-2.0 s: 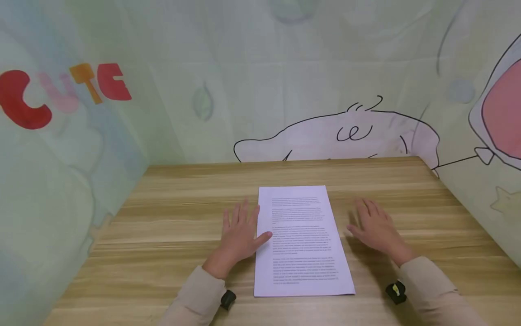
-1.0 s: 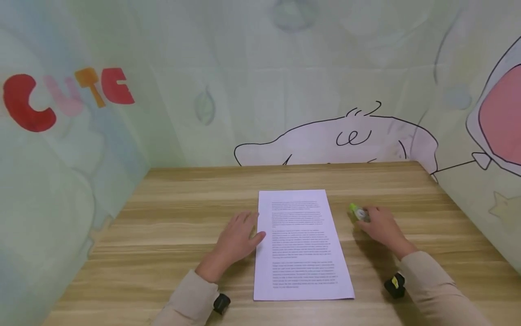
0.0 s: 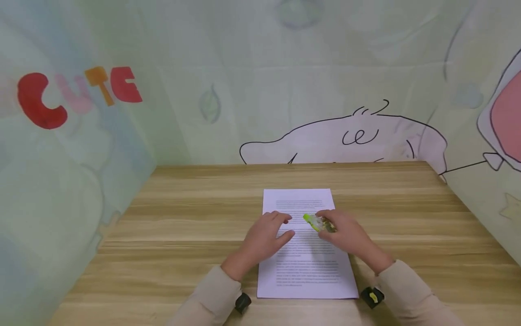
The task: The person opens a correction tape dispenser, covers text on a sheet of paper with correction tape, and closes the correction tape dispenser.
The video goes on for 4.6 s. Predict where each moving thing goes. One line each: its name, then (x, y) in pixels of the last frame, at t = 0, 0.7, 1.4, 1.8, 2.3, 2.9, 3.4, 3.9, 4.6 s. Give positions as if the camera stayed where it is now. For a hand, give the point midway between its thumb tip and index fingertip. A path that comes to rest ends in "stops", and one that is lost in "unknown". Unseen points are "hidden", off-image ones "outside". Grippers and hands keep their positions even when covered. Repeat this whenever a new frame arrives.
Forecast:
green correction tape dispenser: (319, 223) (307, 232) (307, 229) (306, 230) (309, 231) (320, 200) (308, 199) (304, 200) (302, 199)
left hand: (283, 225) (281, 231) (280, 234) (286, 234) (285, 233) (289, 231) (298, 229) (298, 230) unknown
right hand: (307, 222) (297, 231) (296, 227) (293, 228) (295, 226) (308, 199) (299, 197) (294, 198) (293, 197)

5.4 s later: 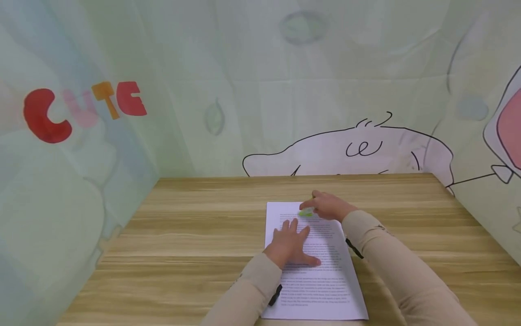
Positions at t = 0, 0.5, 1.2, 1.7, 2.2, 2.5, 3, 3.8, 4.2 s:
green correction tape dispenser: (306, 212) (306, 212) (307, 211) (309, 212) (312, 212) (314, 212) (318, 212) stops
right hand: (297, 210) (297, 209) (299, 209) (300, 209) (303, 209) (304, 209) (308, 209) stops

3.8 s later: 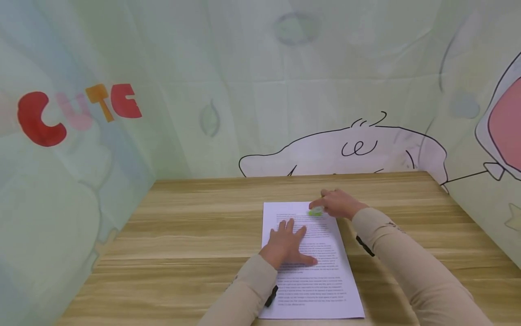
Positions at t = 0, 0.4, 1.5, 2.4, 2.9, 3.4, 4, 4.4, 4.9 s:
green correction tape dispenser: (316, 212) (318, 211) (321, 210) (319, 210) (303, 212) (287, 212) (281, 213) stops
right hand: (306, 208) (308, 208) (311, 206) (309, 207) (293, 210) (278, 209) (274, 209) stops

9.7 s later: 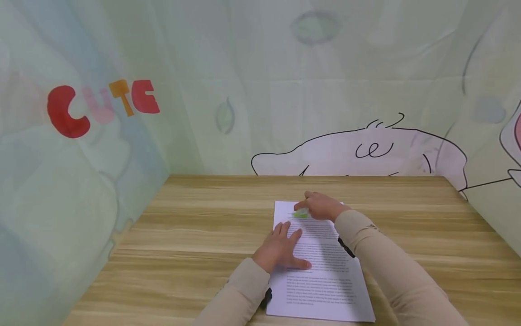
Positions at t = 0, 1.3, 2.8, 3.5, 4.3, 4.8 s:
green correction tape dispenser: (301, 214) (305, 213) (309, 211) (322, 212) (324, 213) (330, 216)
right hand: (293, 209) (297, 210) (300, 207) (312, 208) (315, 209) (320, 211)

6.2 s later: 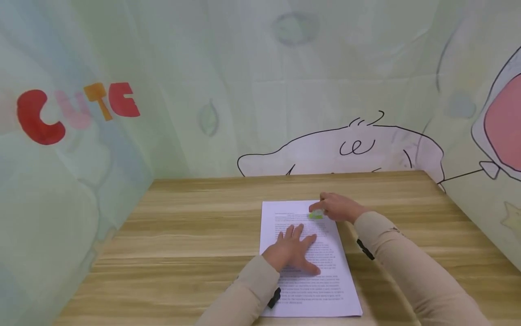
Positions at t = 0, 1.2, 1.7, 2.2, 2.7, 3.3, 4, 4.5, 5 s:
green correction tape dispenser: (316, 214) (317, 214) (319, 214) (322, 214) (326, 213) (330, 213) (334, 211) (336, 210) (327, 212)
right hand: (307, 211) (309, 211) (311, 212) (313, 210) (316, 210) (320, 210) (324, 209) (325, 209) (317, 209)

